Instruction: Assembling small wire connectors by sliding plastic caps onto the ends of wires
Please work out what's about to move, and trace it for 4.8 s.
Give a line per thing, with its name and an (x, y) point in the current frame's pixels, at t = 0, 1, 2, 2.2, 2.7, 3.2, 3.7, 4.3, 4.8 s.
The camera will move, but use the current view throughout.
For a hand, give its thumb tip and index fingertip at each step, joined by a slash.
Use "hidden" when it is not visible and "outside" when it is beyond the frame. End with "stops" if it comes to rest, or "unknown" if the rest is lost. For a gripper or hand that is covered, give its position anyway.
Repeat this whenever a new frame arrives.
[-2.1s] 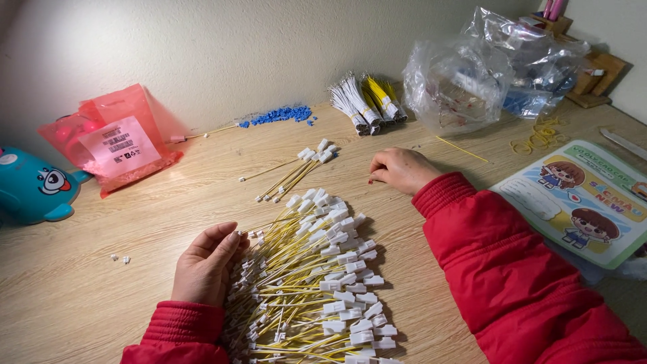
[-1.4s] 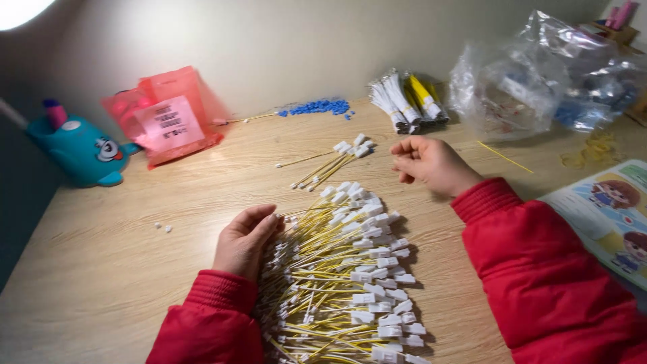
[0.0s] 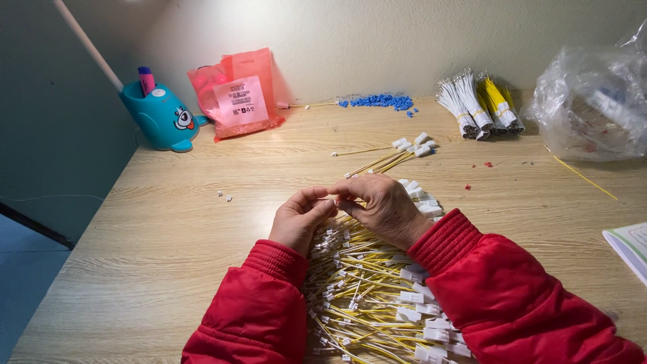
yellow wire with white connector: (342, 202) (341, 206) (338, 204) (338, 204) (339, 204) (340, 206) (341, 205) (356, 204) (362, 201)
right hand: (338, 202)/(329, 192) (334, 203)/(335, 201) (334, 200)/(331, 203) (334, 201)/(330, 202) (334, 200)/(331, 200) (334, 202)/(331, 203) (345, 204)/(337, 203) (352, 195)/(341, 195) (388, 170)/(386, 171)

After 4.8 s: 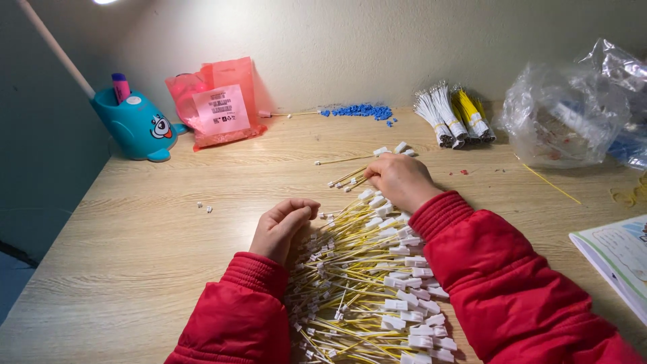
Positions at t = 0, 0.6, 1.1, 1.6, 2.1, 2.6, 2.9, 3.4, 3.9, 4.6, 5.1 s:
yellow wire with white connector: (351, 159) (343, 157) (333, 147) (344, 196) (348, 198) (354, 206) (356, 205) (352, 205) (349, 208) (327, 212) (325, 216)
left hand: (310, 211)/(316, 205) (318, 214)/(320, 204) (311, 206)/(308, 191) (309, 204)/(310, 194) (309, 206)/(309, 196) (308, 213)/(306, 198) (310, 213)/(308, 199) (310, 214)/(308, 201) (316, 209)/(315, 199) (319, 210)/(319, 201) (325, 211)/(323, 205)
right hand: (370, 178)/(368, 178) (357, 156)/(357, 155) (345, 148)/(358, 146) (355, 195)/(366, 189) (357, 197)/(360, 195) (436, 169)/(432, 167) (460, 168)/(454, 169) (452, 170)/(454, 174) (385, 184)/(383, 178) (327, 208)/(324, 202) (329, 211)/(320, 205)

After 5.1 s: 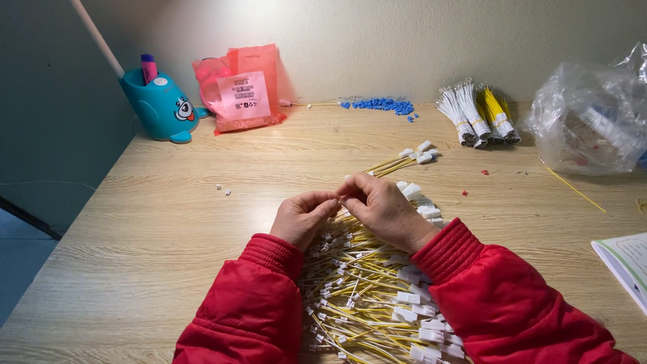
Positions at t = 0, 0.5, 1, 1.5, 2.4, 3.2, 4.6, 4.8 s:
left hand: (340, 202)/(339, 195) (340, 204)/(339, 201) (339, 207)/(339, 205) (335, 200)/(336, 198) (335, 200)/(336, 192) (332, 201)/(325, 183) (342, 210)/(333, 181) (341, 210)/(333, 181)
right hand: (345, 201)/(337, 194) (341, 200)/(336, 197) (337, 203)/(337, 199) (334, 201)/(332, 197) (334, 198)/(332, 194) (339, 202)/(338, 202) (349, 211)/(350, 208) (356, 209)/(357, 212)

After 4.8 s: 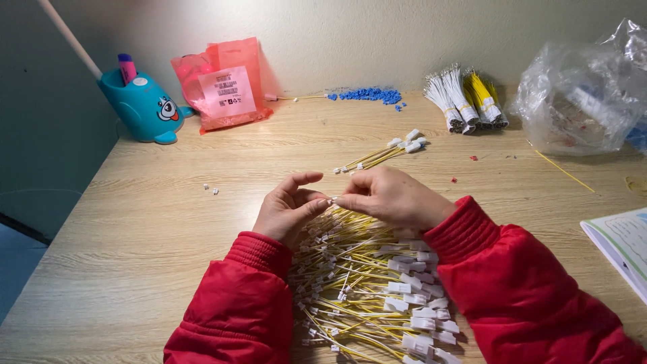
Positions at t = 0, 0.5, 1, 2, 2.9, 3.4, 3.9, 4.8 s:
yellow wire with white connector: (338, 200) (355, 190) hidden hidden hidden hidden hidden hidden
yellow wire with white connector: hidden hidden (374, 156) (350, 180) (351, 187) (349, 185) (346, 188) (343, 194)
left hand: (330, 203)/(321, 175) (322, 200)/(327, 193) (325, 202)/(329, 194) (316, 191)/(315, 177) (314, 192)/(312, 180) (313, 188)/(315, 184) (306, 191)/(307, 193) (305, 192)/(303, 184)
right hand: (343, 202)/(345, 205) (385, 163)/(381, 163) (391, 150)/(387, 153) (385, 178)/(384, 177) (387, 182)/(384, 176) (390, 189)/(381, 189) (389, 178)/(384, 177) (455, 169)/(455, 171)

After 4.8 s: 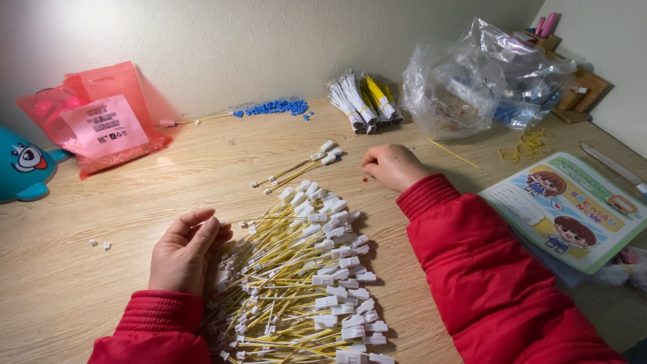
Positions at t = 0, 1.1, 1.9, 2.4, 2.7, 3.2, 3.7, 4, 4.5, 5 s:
yellow wire with white connector: (258, 216) (258, 216) (264, 213) (241, 223) (238, 224) (235, 226) stops
left hand: (214, 223)/(212, 214) (219, 225)/(217, 216) (227, 220)/(223, 212) (225, 219)/(221, 210) (225, 220)/(220, 211) (224, 222)/(218, 213) (220, 224)/(213, 213) (220, 223)/(212, 212) (218, 224)/(210, 208) (225, 226)/(215, 210)
right hand: (365, 168)/(365, 170) (366, 176)/(367, 174) (292, 187)/(288, 175) (229, 219)/(226, 219) (227, 223)/(221, 224) (227, 226)/(227, 224) (228, 226)/(230, 228) (226, 225)/(228, 227) (227, 228)/(227, 226) (230, 231)/(225, 228)

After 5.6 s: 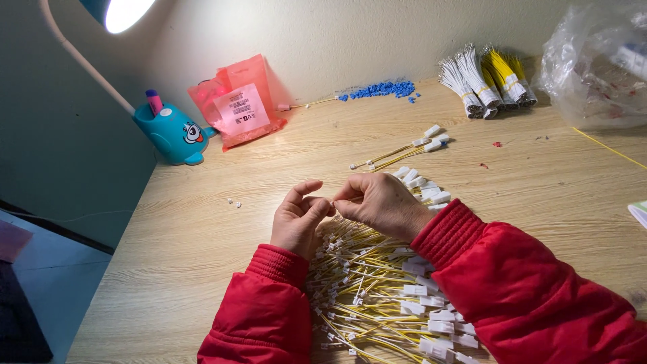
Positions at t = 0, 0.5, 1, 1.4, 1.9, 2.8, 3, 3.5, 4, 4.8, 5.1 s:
yellow wire with white connector: (339, 207) (355, 196) (363, 192) hidden hidden hidden hidden hidden hidden hidden hidden
yellow wire with white connector: (400, 158) (397, 160) (395, 162) (392, 164) (379, 151) (367, 193) (364, 193) (361, 195) (363, 195) (353, 202) (346, 206)
left hand: (328, 202)/(318, 184) (324, 202)/(323, 188) (333, 208)/(334, 197) (333, 209)/(336, 199) (324, 188)/(315, 169) (333, 201)/(330, 188) (325, 202)/(318, 187) (330, 204)/(324, 191) (332, 205)/(329, 194) stops
right hand: (340, 208)/(338, 206) (361, 172)/(363, 187) (404, 158)/(403, 159) (404, 160)/(409, 158) (388, 145)/(398, 147) (390, 189)/(389, 189) (413, 165)/(412, 166) (492, 163)/(490, 162) (490, 153)/(492, 156) (348, 196)/(345, 193) (339, 205)/(341, 204)

